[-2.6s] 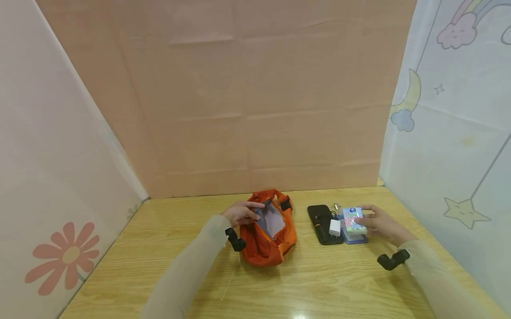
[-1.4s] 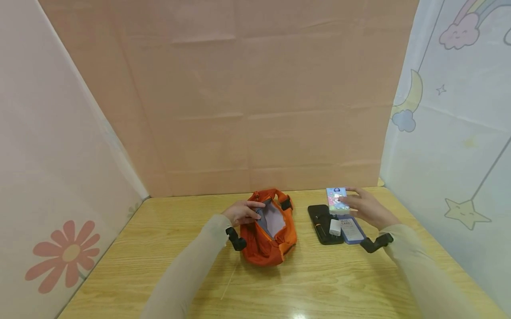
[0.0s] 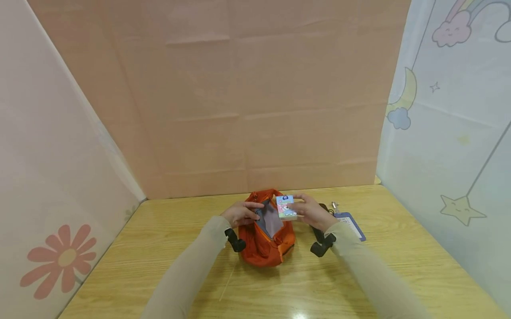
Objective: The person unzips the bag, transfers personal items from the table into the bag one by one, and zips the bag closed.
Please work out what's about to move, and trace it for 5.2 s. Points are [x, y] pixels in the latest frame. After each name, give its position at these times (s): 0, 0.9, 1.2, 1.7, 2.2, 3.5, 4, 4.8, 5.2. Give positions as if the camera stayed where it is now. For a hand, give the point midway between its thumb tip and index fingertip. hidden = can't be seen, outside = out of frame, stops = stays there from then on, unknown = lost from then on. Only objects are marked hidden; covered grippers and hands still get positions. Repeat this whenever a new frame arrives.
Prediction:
colorful tissue pack: [287, 208] [283, 216] [281, 216] [279, 217] [276, 217] [272, 220] [271, 223] stops
right hand: [294, 203] [289, 211] [288, 211] [286, 210] [283, 211] [279, 216] [276, 221] stops

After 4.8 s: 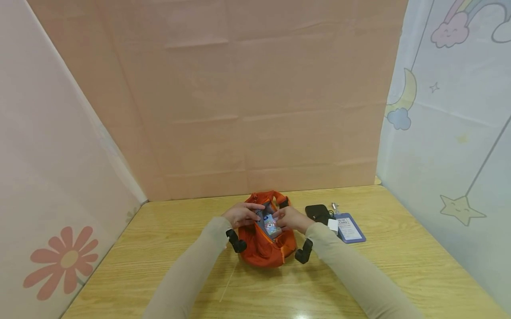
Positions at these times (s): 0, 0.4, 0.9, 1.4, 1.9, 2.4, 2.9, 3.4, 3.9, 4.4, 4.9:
right hand: [278, 225] [278, 223] [294, 203] [334, 186] [344, 207] [341, 217] [339, 221] [338, 225] [338, 225] [342, 221] [340, 214]

